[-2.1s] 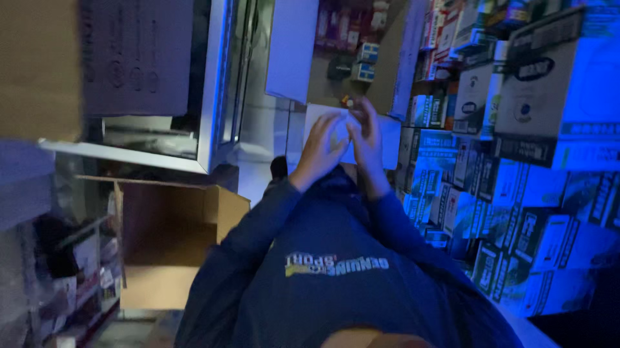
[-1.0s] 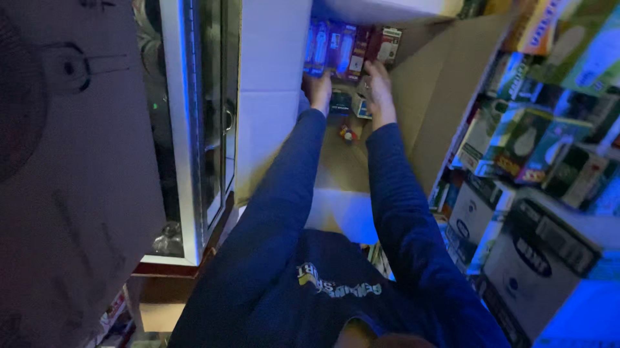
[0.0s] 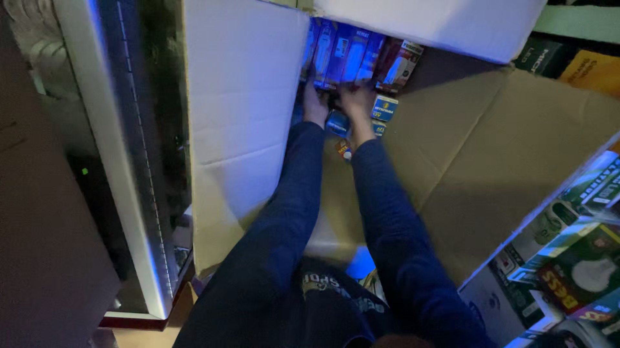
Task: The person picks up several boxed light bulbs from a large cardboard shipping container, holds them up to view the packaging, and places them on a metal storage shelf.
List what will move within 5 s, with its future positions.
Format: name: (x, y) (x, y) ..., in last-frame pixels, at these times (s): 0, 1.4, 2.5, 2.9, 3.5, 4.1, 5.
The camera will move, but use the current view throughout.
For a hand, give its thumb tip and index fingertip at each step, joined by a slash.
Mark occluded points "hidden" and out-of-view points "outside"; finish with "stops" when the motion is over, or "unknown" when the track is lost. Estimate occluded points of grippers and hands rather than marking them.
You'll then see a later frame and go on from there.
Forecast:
bunch of purple light bulb boxes: (349, 56) (346, 62) (367, 83) (393, 89) (408, 153) (447, 166) (449, 165)
left hand: (313, 70)/(313, 65) (326, 71)/(334, 69) (343, 94)/(343, 92) (362, 111)/(352, 95) (364, 175)/(364, 148) (389, 188)/(386, 144) (397, 166)/(399, 134)
right hand: (342, 84)/(351, 86) (356, 88)/(372, 88) (376, 113)/(393, 111) (393, 133)/(417, 128) (393, 208)/(428, 201) (413, 241)/(462, 225) (404, 246)/(454, 241)

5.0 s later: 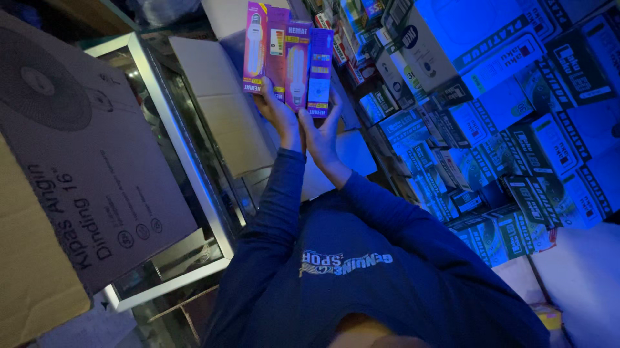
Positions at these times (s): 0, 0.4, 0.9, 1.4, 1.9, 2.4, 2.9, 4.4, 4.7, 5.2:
bunch of purple light bulb boxes: (288, 60) (292, 63) (289, 62) (285, 62) (290, 59) (295, 52) (274, 53) (355, 134) (412, 183) (447, 284)
left hand: (261, 80)/(260, 72) (268, 87)/(263, 82) (263, 84)/(260, 79) (259, 90)/(251, 83) (269, 93)/(256, 78) (271, 94)/(260, 72) (233, 99)/(224, 73) (299, 148)/(314, 131) (357, 190)/(364, 174) (407, 295)/(407, 275)
right hand: (302, 111)/(329, 88) (303, 111)/(329, 91) (305, 109)/(328, 89) (299, 100)/(314, 77) (296, 99)/(296, 77) (306, 100)/(302, 78) (280, 107)/(284, 80) (350, 183)/(362, 161) (413, 231)/(420, 209) (451, 316)/(452, 294)

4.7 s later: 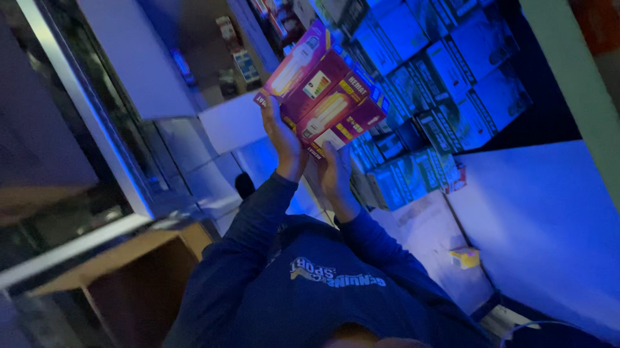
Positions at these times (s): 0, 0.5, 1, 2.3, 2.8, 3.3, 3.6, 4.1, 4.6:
bunch of purple light bulb boxes: (321, 93) (380, 223) (407, 262) (404, 219) (401, 214) (399, 210) stops
left hand: (266, 99)/(275, 87) (329, 215)/(329, 198) (359, 251)/(356, 233) (383, 214)/(380, 210) (381, 209)/(376, 208) (387, 209)/(383, 204) (385, 211)/(372, 198) (382, 216)/(368, 208) (351, 207)/(345, 200)
right hand: (327, 144)/(333, 123) (374, 236)/(374, 216) (385, 269)/(391, 254) (398, 223)/(395, 221) (394, 220)/(395, 215) (389, 220)/(395, 214) (384, 218)/(388, 212) (383, 228)/(382, 224) (352, 226)/(348, 221)

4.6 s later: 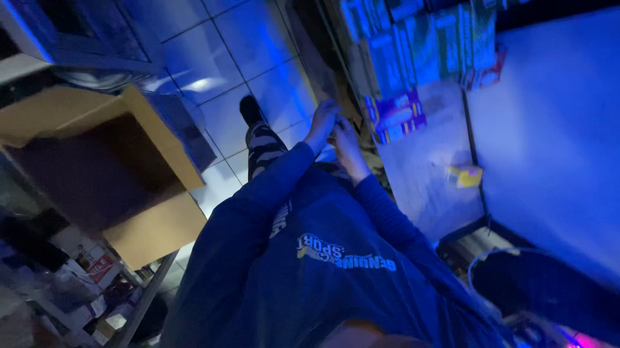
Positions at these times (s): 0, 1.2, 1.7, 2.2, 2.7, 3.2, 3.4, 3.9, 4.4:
left hand: (339, 101)/(335, 93) outside outside outside outside outside outside outside outside
right hand: (334, 125)/(331, 119) outside outside outside outside outside outside outside outside

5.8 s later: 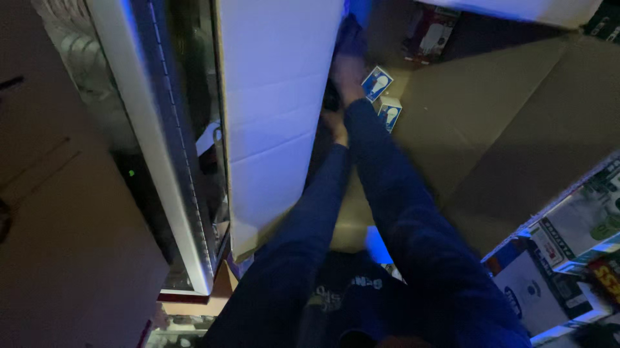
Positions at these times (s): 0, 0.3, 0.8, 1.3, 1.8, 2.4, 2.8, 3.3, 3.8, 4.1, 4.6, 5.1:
dark green LED bulb box: (331, 97) (338, 95) (338, 70) (350, 61) (346, 61) (359, 55) (374, 78) (413, 209) (582, 173) (479, 323) outside outside
pair of blue and white bulb boxes: (382, 99) (382, 99) (382, 99) (392, 116) (387, 120) (400, 153) (425, 236) outside hidden outside outside outside
single purple light bulb box: (346, 19) (350, 50) (383, 81) (375, 86) (377, 80) (393, 76) (416, 82) (446, 159) (516, 186) (463, 281) outside outside
left hand: (341, 83)/(318, 79) (340, 87)/(316, 88) (333, 79)/(335, 74) (348, 70)/(350, 68) (344, 72)/(353, 68) (362, 65)/(361, 68) (376, 96)/(364, 77) (398, 223)/(393, 180) (516, 194)/(526, 171) (434, 321)/(447, 293) outside outside
right hand: (329, 47)/(353, 19) (356, 69)/(362, 53) (368, 100)/(382, 96) (366, 116)/(398, 105) (387, 84)/(392, 83) (398, 88)/(387, 77) (421, 103)/(413, 83) (448, 192)/(451, 160) (515, 212)/(529, 187) (463, 311)/(482, 276) outside outside

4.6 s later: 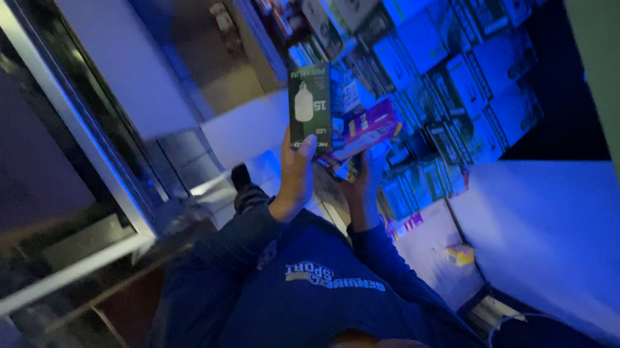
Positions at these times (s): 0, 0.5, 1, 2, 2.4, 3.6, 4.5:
dark green LED bulb box: (310, 106) (349, 206) (350, 249) (410, 242) (406, 232) (419, 236) (405, 254)
pair of blue and white bulb boxes: (353, 141) (381, 221) (380, 270) (428, 279) (429, 272) (427, 269) (424, 266)
single purple light bulb box: (362, 132) (384, 208) (378, 262) (430, 265) (430, 258) stops
left hand: (311, 139)/(315, 117) (350, 232)/(346, 211) (350, 269)/(351, 256) (411, 250)/(405, 244) (407, 239)/(403, 234) (418, 249)/(402, 232) (402, 271)/(393, 249)
right hand: (368, 151)/(365, 133) (393, 221)/(387, 204) (386, 270)/(390, 251) (434, 271)/(425, 264) (434, 265)/(426, 258) (436, 266)/(432, 260) (444, 251)/(456, 247)

